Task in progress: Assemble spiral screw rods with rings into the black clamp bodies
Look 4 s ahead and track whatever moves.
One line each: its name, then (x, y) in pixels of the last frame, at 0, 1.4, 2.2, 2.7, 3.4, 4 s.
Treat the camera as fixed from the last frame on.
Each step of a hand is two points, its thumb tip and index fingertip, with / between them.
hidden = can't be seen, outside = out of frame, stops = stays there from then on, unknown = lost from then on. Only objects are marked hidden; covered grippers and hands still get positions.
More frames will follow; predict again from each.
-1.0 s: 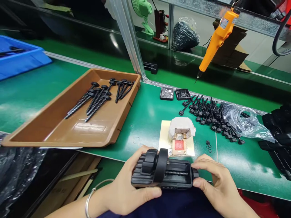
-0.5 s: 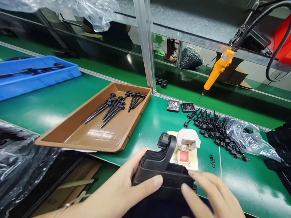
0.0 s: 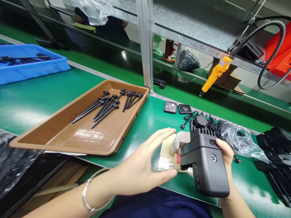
black clamp body: (205, 159) (192, 150) (192, 153) (194, 158) (194, 157) (195, 152)
left hand: (172, 173)/(175, 133) (190, 178)/(191, 144) (191, 171)/(196, 140) (188, 165)/(196, 145) (188, 165)/(195, 145) (188, 171)/(189, 150)
right hand: (193, 169)/(211, 139) (170, 109)/(171, 108) (172, 103)/(172, 101) (197, 141)/(197, 143) (209, 148)/(195, 149) (183, 110)/(185, 109)

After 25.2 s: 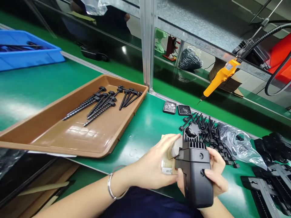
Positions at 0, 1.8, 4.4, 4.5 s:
black clamp body: (195, 168) (194, 158) hidden (193, 161)
left hand: (180, 175)/(184, 137) (192, 175)/(197, 154) unknown
right hand: (186, 164)/(206, 170) (207, 131)/(207, 139) (182, 104)/(184, 105) (183, 105)/(184, 107)

